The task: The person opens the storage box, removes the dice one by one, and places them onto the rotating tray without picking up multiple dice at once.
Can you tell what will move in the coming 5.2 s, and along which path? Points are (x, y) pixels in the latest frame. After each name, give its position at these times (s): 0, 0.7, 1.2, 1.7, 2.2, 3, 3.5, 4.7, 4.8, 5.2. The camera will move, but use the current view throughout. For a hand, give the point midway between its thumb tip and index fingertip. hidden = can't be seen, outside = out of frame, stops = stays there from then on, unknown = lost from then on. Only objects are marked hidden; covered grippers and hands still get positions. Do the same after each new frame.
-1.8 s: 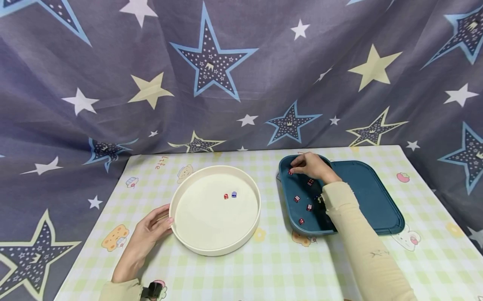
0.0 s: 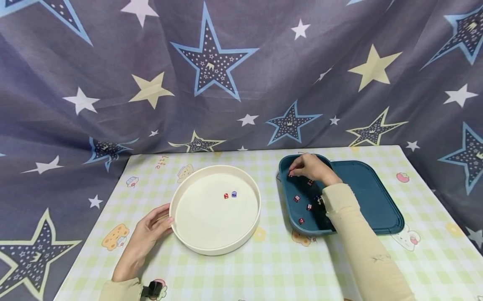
red die: (291, 175) (290, 170) (282, 170) (272, 170) (261, 174) (245, 188) (240, 198) (234, 207) stops
right hand: (283, 172) (282, 167) (275, 167) (266, 169) (255, 173) (239, 189) (233, 197) (235, 191) (235, 190) (242, 184)

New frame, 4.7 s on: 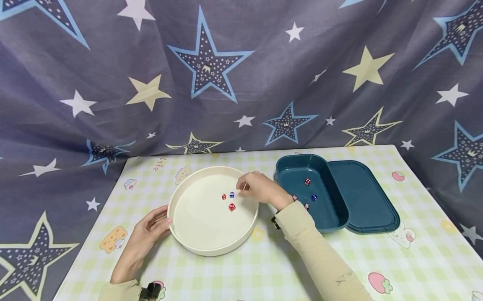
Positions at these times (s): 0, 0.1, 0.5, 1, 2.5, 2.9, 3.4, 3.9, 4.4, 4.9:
right hand: (232, 192) (233, 190) (239, 184) (251, 177) (288, 168) (292, 168) (295, 172) (298, 177) (297, 180) (294, 182)

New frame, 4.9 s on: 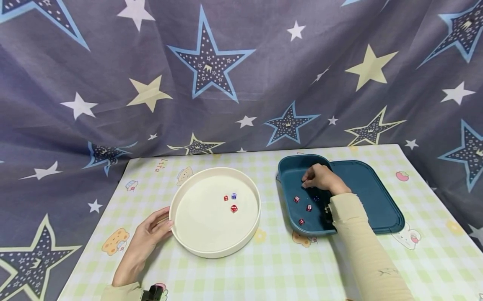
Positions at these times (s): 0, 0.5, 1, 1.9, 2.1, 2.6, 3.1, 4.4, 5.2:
red die: (305, 185) (303, 182) (298, 178) (281, 178) (277, 178) (263, 181) (251, 188) (238, 202) (238, 201)
right hand: (296, 183) (295, 180) (290, 176) (274, 175) (270, 175) (255, 178) (243, 186) (232, 199) (245, 186)

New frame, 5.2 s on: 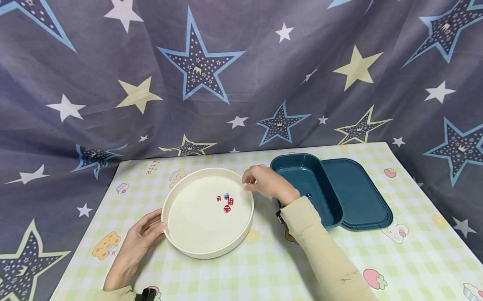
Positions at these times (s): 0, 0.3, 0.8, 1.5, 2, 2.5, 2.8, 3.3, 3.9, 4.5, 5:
red die: (289, 198) (289, 198) (289, 198) (289, 198) (289, 198) (289, 198) (289, 198) (287, 197) (284, 187) (277, 177) (266, 174)
right hand: (238, 186) (245, 183) (260, 179) (275, 181) (280, 186) (281, 192) (280, 194) (281, 196) (277, 186) (269, 177) (258, 173)

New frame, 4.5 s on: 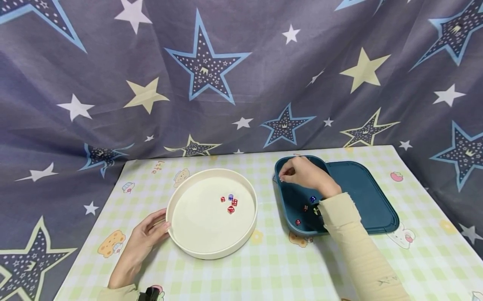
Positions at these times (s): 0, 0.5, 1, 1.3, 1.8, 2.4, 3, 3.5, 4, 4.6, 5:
red die: (281, 179) (271, 175) (257, 177) (249, 181) (242, 187) (236, 195) (224, 202) (222, 206) stops
right hand: (274, 178) (263, 174) (249, 176) (241, 179) (234, 186) (230, 194) (219, 200) (216, 204) (217, 202) (230, 193) (238, 190)

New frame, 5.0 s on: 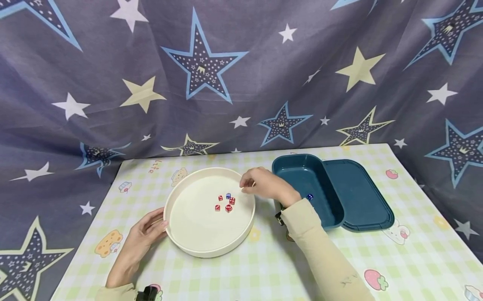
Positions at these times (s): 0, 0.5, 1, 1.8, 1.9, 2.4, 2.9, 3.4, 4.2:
right hand: (236, 189) (247, 186) (261, 183) (280, 186) (282, 186) (289, 188) (294, 193) (294, 199) (294, 207)

